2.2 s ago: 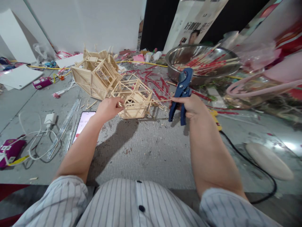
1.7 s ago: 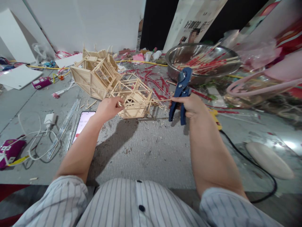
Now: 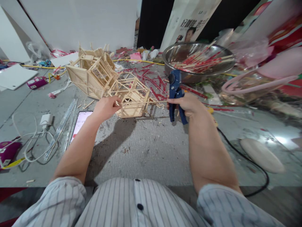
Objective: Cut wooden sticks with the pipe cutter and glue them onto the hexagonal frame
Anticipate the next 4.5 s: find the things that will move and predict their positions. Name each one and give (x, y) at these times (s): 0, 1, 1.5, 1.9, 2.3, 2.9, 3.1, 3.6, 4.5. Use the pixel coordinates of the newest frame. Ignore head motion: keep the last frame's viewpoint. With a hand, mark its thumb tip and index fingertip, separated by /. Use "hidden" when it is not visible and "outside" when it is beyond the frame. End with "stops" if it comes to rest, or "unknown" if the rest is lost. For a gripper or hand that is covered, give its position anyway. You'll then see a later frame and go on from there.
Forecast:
blue pipe cutter: (176, 93) (177, 92) (177, 92) (177, 92) (189, 85) (190, 82) (188, 81) (183, 88) (179, 90)
thin wooden stick: (143, 103) (143, 102) (143, 102) (143, 103) (150, 97) (151, 106) (147, 105) (144, 101) (144, 101)
left hand: (119, 107)/(120, 104) (119, 107)/(120, 104) (119, 107)/(120, 104) (119, 107)/(120, 104) (126, 105)/(125, 100) (137, 112)/(134, 120) (128, 111)/(131, 110) (117, 108)/(119, 104) (118, 107)/(121, 106)
right hand: (163, 101)/(170, 99) (166, 101)/(170, 98) (164, 101)/(170, 98) (165, 101)/(170, 99) (173, 96)/(178, 92) (168, 95)/(175, 94) (167, 93)/(174, 91) (167, 95)/(173, 94) (166, 97)/(170, 95)

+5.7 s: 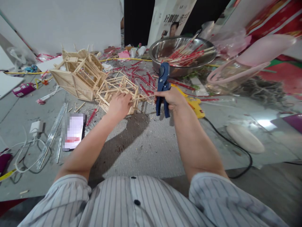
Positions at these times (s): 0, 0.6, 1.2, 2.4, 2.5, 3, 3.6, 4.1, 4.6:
blue pipe cutter: (163, 86) (164, 86) (182, 70) (136, 118) (137, 119) (133, 125) (133, 131) (131, 134) (139, 117)
thin wooden stick: (136, 98) (136, 99) (140, 94) (121, 116) (129, 121) (129, 120) (125, 119) (128, 121) (115, 116)
left hand: (130, 103)/(130, 102) (131, 103)/(130, 103) (128, 99)/(128, 100) (118, 126)/(116, 129) (123, 130)/(120, 132) (126, 129)/(123, 133) (121, 128)/(118, 132) (120, 131)/(119, 134) (112, 124)/(112, 125)
right hand: (153, 94)/(157, 92) (153, 94)/(157, 92) (165, 80)/(168, 78) (134, 126)/(138, 114) (134, 126)/(139, 113) (125, 132)/(133, 114) (140, 142)/(140, 140) (136, 150)/(119, 144) (140, 127)/(139, 112)

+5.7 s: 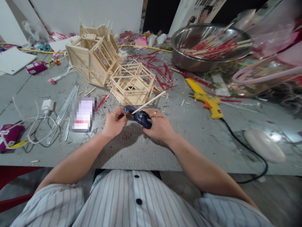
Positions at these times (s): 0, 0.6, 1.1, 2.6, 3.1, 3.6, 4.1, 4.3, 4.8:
left hand: (132, 115)/(128, 118) (131, 115)/(126, 116) (130, 118)/(127, 122) (131, 118)/(126, 126) (131, 118)/(128, 123) (132, 118)/(128, 125) (134, 119)/(127, 126) (134, 118)/(127, 125) (131, 117)/(132, 120)
right hand: (144, 126)/(140, 111) (144, 126)/(141, 112) (146, 126)/(142, 112) (146, 126)/(142, 112) (146, 127)/(142, 116) (145, 126)/(141, 112) (146, 127)/(142, 117) (146, 126)/(142, 115) (147, 125)/(139, 109)

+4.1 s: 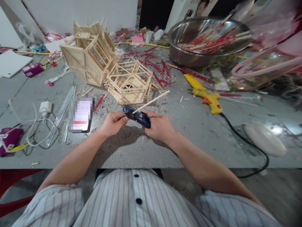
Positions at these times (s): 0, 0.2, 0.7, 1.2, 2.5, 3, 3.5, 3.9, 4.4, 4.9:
blue pipe cutter: (141, 117) (140, 117) (141, 115) (148, 109) stops
thin wooden stick: (145, 105) (145, 105) (144, 105) (131, 100) (139, 116) (139, 116) (143, 116) (137, 112) (136, 122) (133, 111)
left hand: (132, 118)/(125, 125) (132, 117)/(125, 124) (129, 116)/(130, 119) (127, 110)/(127, 114) (134, 119)/(130, 125) (134, 119)/(132, 125) (135, 121)/(133, 125) (133, 113)/(128, 115) (136, 115)/(131, 118) (126, 107)/(122, 110)
right hand: (145, 125)/(141, 116) (145, 125)/(140, 114) (146, 123)/(137, 107) (147, 117)/(150, 103) (141, 115)/(144, 115) (141, 115)/(144, 116) (144, 113)/(145, 118) (137, 116)/(137, 116) (132, 122)/(133, 122) (142, 110)/(140, 111)

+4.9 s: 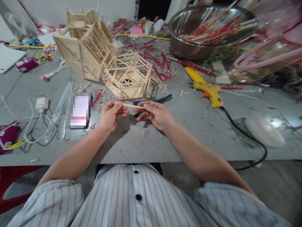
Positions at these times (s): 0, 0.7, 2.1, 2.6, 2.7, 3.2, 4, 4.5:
thin wooden stick: (131, 106) (132, 106) (134, 106) (134, 117) (135, 116) (134, 115) (134, 116) (132, 117)
large wooden stick lantern: (84, 45) (84, 45) (84, 45) (84, 45) (84, 45) (84, 45) (82, 40) (78, 40)
left hand: (124, 101)/(120, 105) (128, 104)/(124, 106) (127, 106)/(124, 110) (134, 122)/(129, 130) (134, 122)/(130, 129) (127, 103)/(125, 107) (93, 60)/(87, 53) (122, 90)/(123, 88)
right hand: (140, 104)/(138, 106) (142, 105)/(141, 105) (142, 105)/(142, 104) (136, 116)/(136, 115) (136, 115)/(136, 112) (139, 110)/(139, 110) (137, 111)/(137, 111) (136, 112)/(137, 112)

